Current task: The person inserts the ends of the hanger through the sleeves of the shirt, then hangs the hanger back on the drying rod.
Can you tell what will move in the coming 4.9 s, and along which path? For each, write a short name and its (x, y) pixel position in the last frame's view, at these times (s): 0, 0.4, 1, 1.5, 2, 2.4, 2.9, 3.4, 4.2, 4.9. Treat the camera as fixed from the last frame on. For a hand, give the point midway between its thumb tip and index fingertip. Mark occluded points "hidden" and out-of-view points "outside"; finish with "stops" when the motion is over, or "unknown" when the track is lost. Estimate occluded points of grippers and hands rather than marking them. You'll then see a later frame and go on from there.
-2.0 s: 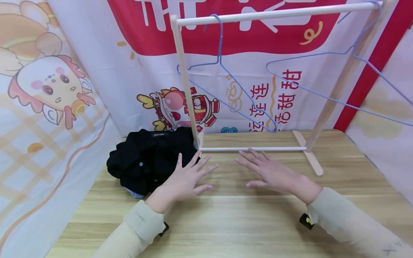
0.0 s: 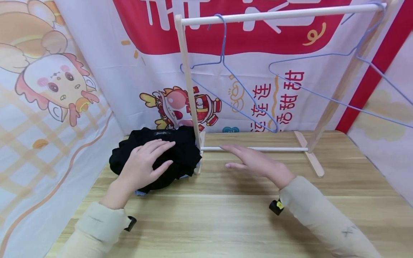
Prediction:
left hand: (170, 153) (160, 146) (143, 144) (136, 143) (128, 144) (123, 144) (121, 146) (124, 147) (125, 154) (126, 151)
right hand: (219, 155) (215, 151) (207, 152) (198, 147) (194, 143) (191, 144) (189, 143) (186, 143) stops

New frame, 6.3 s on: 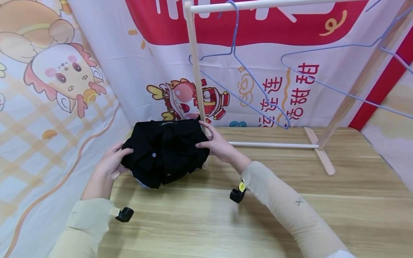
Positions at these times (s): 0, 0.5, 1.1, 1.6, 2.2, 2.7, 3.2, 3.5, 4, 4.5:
black shirt: (166, 150) (169, 152) (173, 156) (179, 160) (180, 160) (181, 161) (186, 161) (192, 162) (205, 164) (219, 167)
left hand: (132, 143) (134, 145) (141, 146) (142, 149) (147, 151) (149, 152) (152, 154) (158, 155) (172, 157) (182, 157)
right hand: (195, 133) (197, 133) (200, 137) (205, 141) (206, 148) (204, 153) (210, 151) (217, 152) (229, 154) (241, 156)

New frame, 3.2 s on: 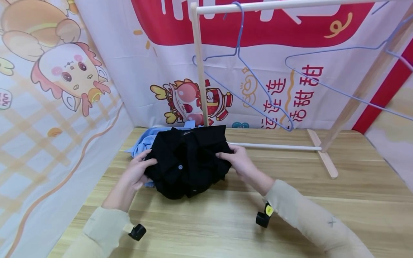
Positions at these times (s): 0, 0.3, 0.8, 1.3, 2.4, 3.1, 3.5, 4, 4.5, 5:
black shirt: (188, 161) (195, 162) (208, 165) (221, 167) (252, 181) (260, 190) (256, 192) stops
left hand: (155, 154) (160, 155) (174, 157) (185, 157) (215, 168) (224, 177) (219, 177) (217, 177) (220, 176) (217, 173)
right hand: (213, 151) (219, 153) (232, 155) (244, 157) (276, 169) (286, 176) (281, 175) (284, 179) (291, 183) (293, 185)

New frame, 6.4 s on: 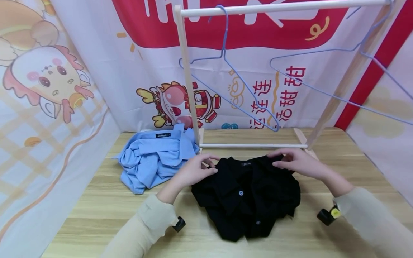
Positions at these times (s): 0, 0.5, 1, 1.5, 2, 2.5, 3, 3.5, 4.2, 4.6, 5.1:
black shirt: (247, 194) (247, 195) (245, 194) (245, 194) (244, 190) (243, 184) (241, 181) (242, 177) (244, 177) (245, 174) (246, 179)
left hand: (216, 164) (221, 168) (215, 168) (215, 175) (207, 158) (204, 152) (203, 147) (206, 146) (195, 150) (194, 145) (202, 151)
right hand: (267, 160) (259, 164) (270, 160) (276, 173) (276, 171) (276, 159) (269, 157) (277, 150) (292, 151) (297, 145) (296, 152)

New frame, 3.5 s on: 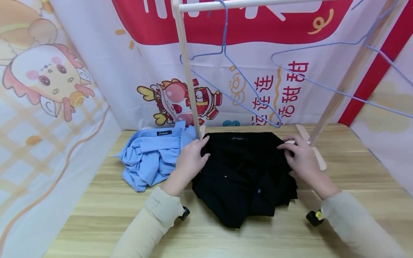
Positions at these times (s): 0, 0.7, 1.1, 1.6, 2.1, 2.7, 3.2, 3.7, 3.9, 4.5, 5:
black shirt: (244, 175) (245, 174) (246, 172) (247, 177) (246, 180) (246, 174) (247, 170) (249, 167) (249, 169) (250, 176) (250, 177)
left hand: (207, 144) (196, 148) (195, 143) (202, 149) (205, 153) (194, 145) (189, 142) (188, 140) (190, 142) (202, 149) (201, 149)
right hand: (279, 147) (294, 148) (299, 142) (298, 149) (284, 157) (297, 144) (308, 138) (329, 134) (326, 138) (300, 155) (306, 154)

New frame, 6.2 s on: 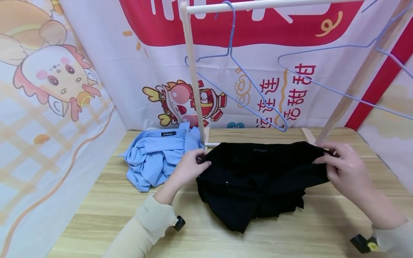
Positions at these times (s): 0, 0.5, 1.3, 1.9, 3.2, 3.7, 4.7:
left hand: (207, 160) (197, 143) (201, 152) (207, 151) (199, 149) (205, 156) (198, 149)
right hand: (318, 160) (310, 158) (308, 168) (313, 157) (314, 153) (309, 156) (307, 166)

